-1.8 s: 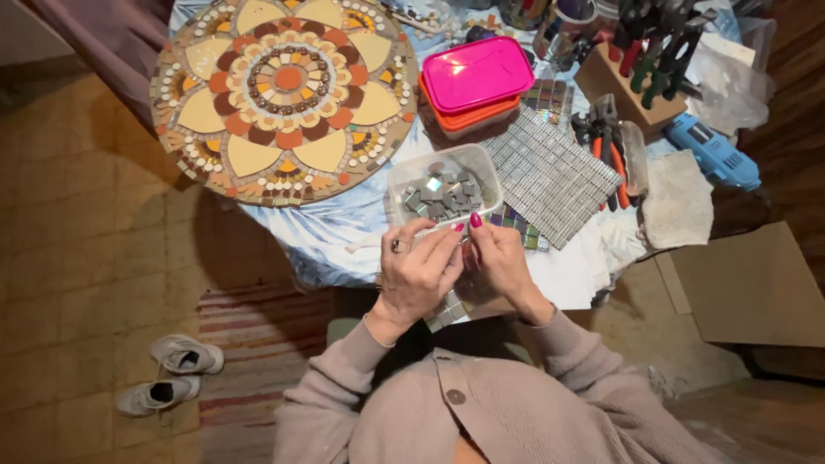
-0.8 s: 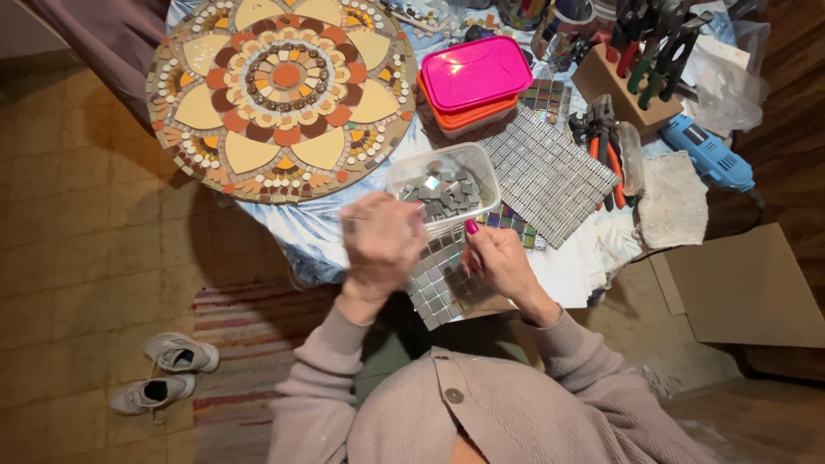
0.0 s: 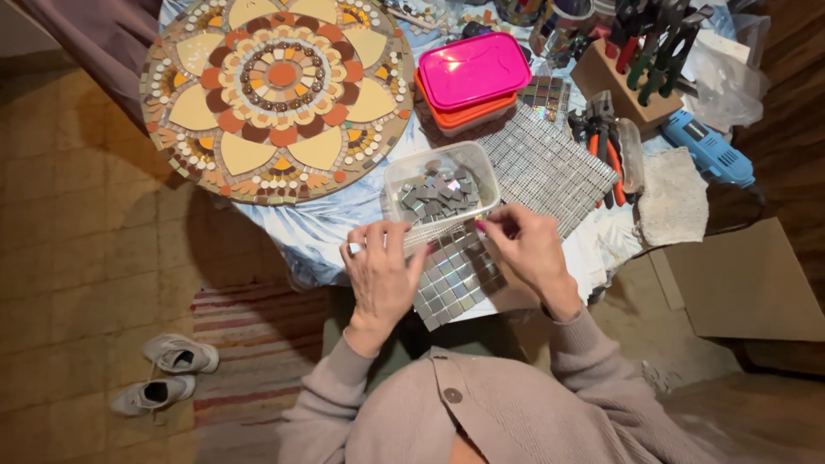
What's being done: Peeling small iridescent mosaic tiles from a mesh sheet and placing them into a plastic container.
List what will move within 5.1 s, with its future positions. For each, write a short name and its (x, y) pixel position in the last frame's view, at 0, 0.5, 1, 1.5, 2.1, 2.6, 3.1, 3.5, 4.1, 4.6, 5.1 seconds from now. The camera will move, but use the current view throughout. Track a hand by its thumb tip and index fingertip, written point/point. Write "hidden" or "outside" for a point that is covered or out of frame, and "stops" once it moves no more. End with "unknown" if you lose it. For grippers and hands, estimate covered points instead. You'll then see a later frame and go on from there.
mesh sheet of iridescent grey tiles: (451, 271) (458, 278) (470, 282) (479, 275) (501, 277) (509, 283) (482, 298) (474, 294) (488, 312) (477, 309) (469, 318)
left hand: (429, 248)/(410, 229) (407, 254)/(398, 232) (464, 289)/(459, 260) (459, 265)/(444, 262) (449, 245)/(431, 268) (464, 315)/(468, 268) (470, 276)/(474, 278) (452, 275)/(455, 274) (471, 284)/(472, 289) (457, 270)/(465, 274) (438, 273)/(453, 270)
right hand: (483, 226)/(490, 218) (482, 257)/(483, 253) (487, 252)/(490, 246) (490, 272)/(506, 268) (509, 270)/(532, 273) (514, 291)/(532, 286) (474, 250)/(502, 213) (462, 271)/(484, 248) (467, 249)/(485, 260) (468, 230)/(468, 237) (486, 194)/(507, 233)

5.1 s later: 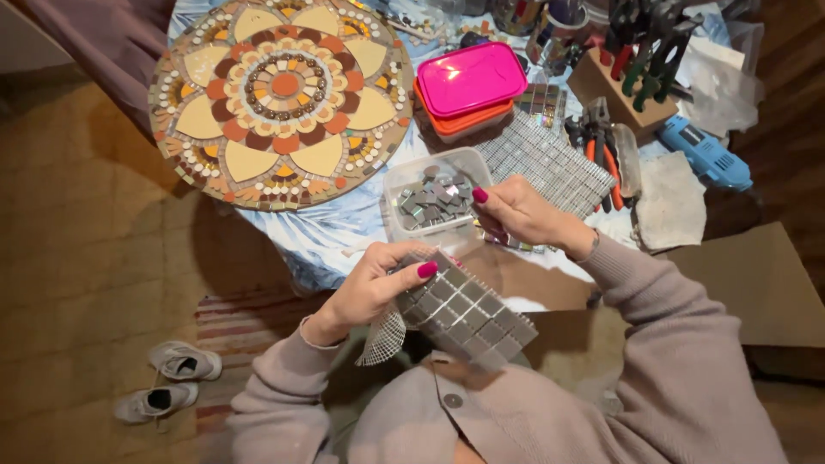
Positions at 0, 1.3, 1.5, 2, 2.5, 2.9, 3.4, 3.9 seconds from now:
mesh sheet of iridescent grey tiles: (460, 309) (490, 300) (491, 294) (491, 317) (458, 278) stops
left hand: (432, 268)/(447, 265) (455, 283)/(461, 285) (454, 276)/(464, 274) (450, 295)/(458, 290) (450, 247)/(450, 226) (458, 238)/(470, 213) (447, 233)/(458, 221) (446, 232)/(453, 223)
right hand: (478, 193)/(500, 232) (462, 238)/(485, 259) (461, 226)/(493, 254) (474, 207)/(490, 214) (489, 190)/(500, 231) (475, 221)/(452, 245) (464, 228)/(462, 217) (467, 224)/(465, 226)

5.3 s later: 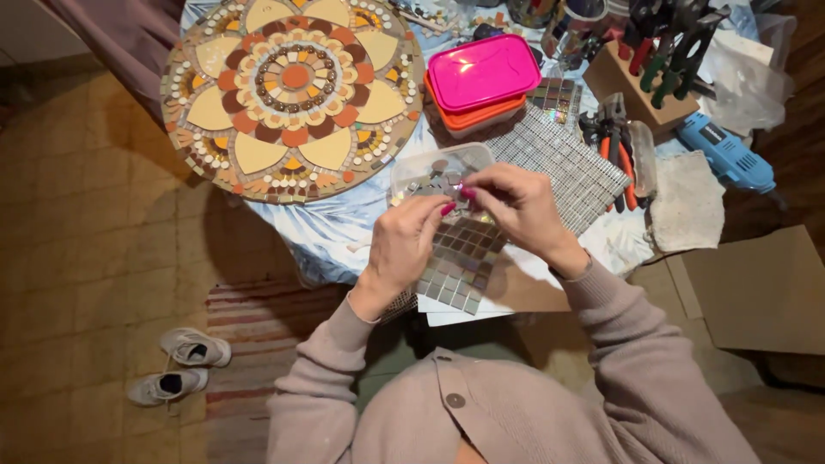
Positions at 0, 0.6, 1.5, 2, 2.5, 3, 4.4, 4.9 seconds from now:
mesh sheet of iridescent grey tiles: (458, 264) (458, 264) (439, 282) (454, 287) (448, 289) (437, 285) (440, 273) (456, 277)
left hand: (444, 205)/(450, 201) (434, 230)/(430, 207) (446, 247)/(447, 242) (453, 263)/(456, 261) (454, 259)/(460, 252) (454, 256)/(458, 240) (447, 237)/(457, 241) (434, 264)/(448, 228)
right hand: (468, 195)/(461, 187) (467, 215)/(465, 210) (441, 243)/(443, 225) (457, 244)/(454, 247) (462, 224)/(460, 225) (450, 230)/(469, 217) (473, 179)/(459, 154) (485, 248)/(483, 245)

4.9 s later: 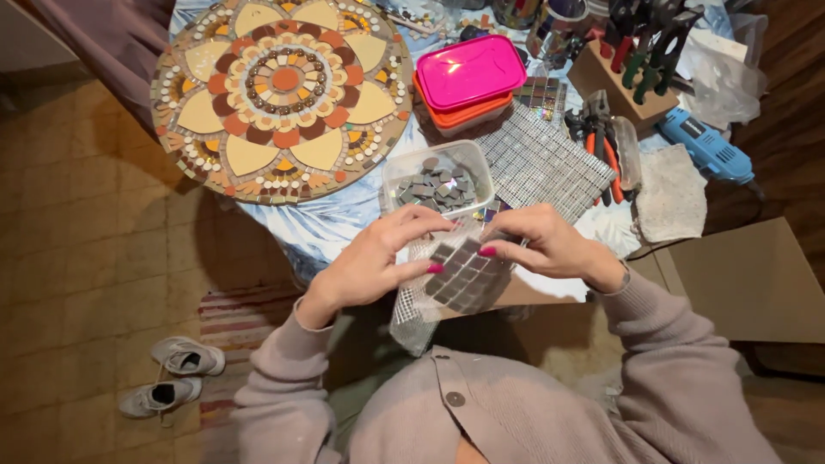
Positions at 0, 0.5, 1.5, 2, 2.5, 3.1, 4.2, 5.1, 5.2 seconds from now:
mesh sheet of iridescent grey tiles: (460, 273) (472, 296) (478, 308) (494, 329) (479, 306) (484, 311) (482, 322) (447, 327) (451, 327)
left hand: (437, 265)/(451, 229) (451, 304)/(456, 293) (468, 287)/(458, 294) (464, 298)/(472, 309) (464, 287)/(469, 292) (466, 285)/(464, 300) (454, 291)/(458, 303) (470, 275)/(462, 277) (462, 264)/(467, 279)
right hand: (487, 250)/(484, 247) (488, 243)/(496, 251) (481, 269)/(467, 262) (484, 258)/(473, 284) (489, 252)/(485, 258) (484, 254)/(489, 247) (493, 192)/(495, 211) (465, 281)/(477, 293) (466, 283)/(482, 297)

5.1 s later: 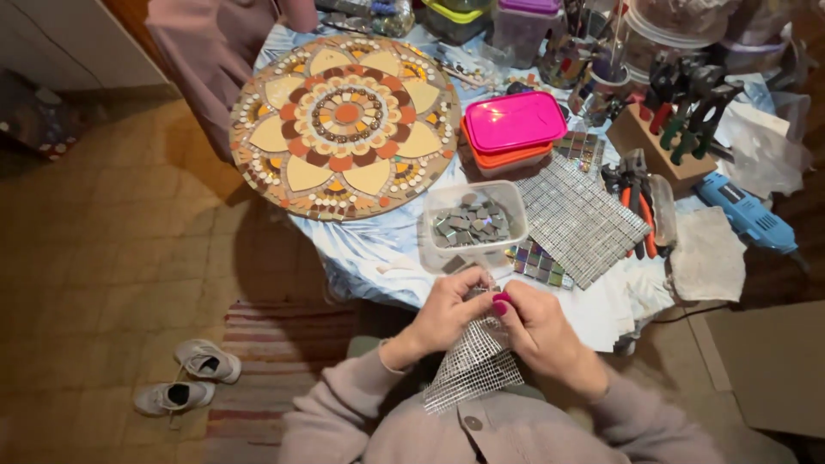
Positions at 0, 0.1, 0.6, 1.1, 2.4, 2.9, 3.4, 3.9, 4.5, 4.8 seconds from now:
mesh sheet of iridescent grey tiles: (474, 345) (478, 347) (483, 350) (485, 323) (481, 341) (471, 343) (464, 326) (463, 309) (486, 293) (483, 287)
left hand: (501, 298)/(493, 300) (494, 287)/(498, 303) (498, 288)/(498, 309) (487, 272)/(488, 297) (450, 348)/(463, 320) (444, 334)/(461, 318) (473, 315)/(477, 305) (483, 320)/(491, 303) (479, 291)/(489, 286) (475, 283)/(487, 281)
right hand: (496, 303)/(506, 317) (497, 305)/(510, 322) (510, 291)/(516, 336) (513, 274)/(513, 320) (518, 332)/(515, 320) (502, 321)/(545, 279) (492, 292)/(493, 283) (490, 290)/(493, 288) (496, 263)/(493, 281) (495, 267)/(491, 271)

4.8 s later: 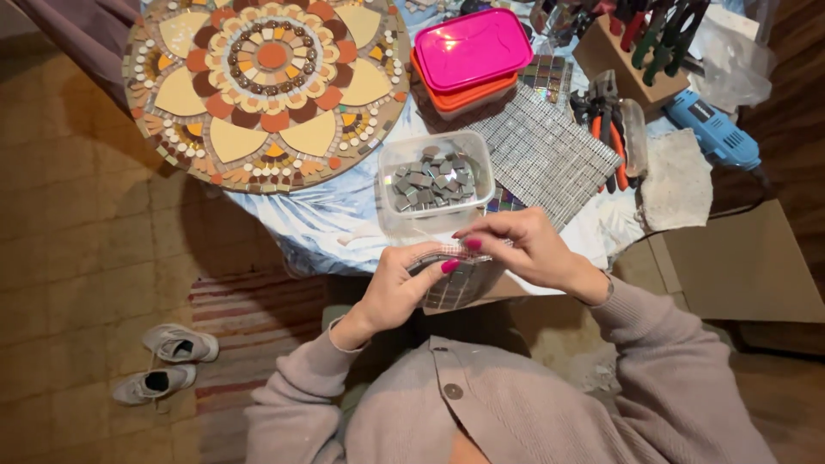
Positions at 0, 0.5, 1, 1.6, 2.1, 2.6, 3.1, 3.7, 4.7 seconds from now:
mesh sheet of iridescent grey tiles: (460, 277) (468, 282) (463, 257) (468, 269) stops
small iridescent mosaic tile: hidden (495, 200) (498, 193) (482, 221) (487, 231) (463, 206) (462, 226) (475, 224) (471, 219)
left hand: (450, 263)/(463, 257) (461, 261)/(472, 260) (456, 215)/(424, 189) (489, 238)/(495, 213) (473, 242)/(490, 225) (459, 216)/(467, 194) (456, 237)/(480, 220) (471, 232)/(474, 211) (469, 224)/(470, 204)
right hand: (470, 241)/(466, 245) (508, 190)/(501, 203) (502, 195)/(501, 194) (494, 218)/(499, 214) (491, 222)/(485, 210) (496, 249)/(488, 253) outside (487, 232)/(529, 247) (486, 222)/(502, 239)

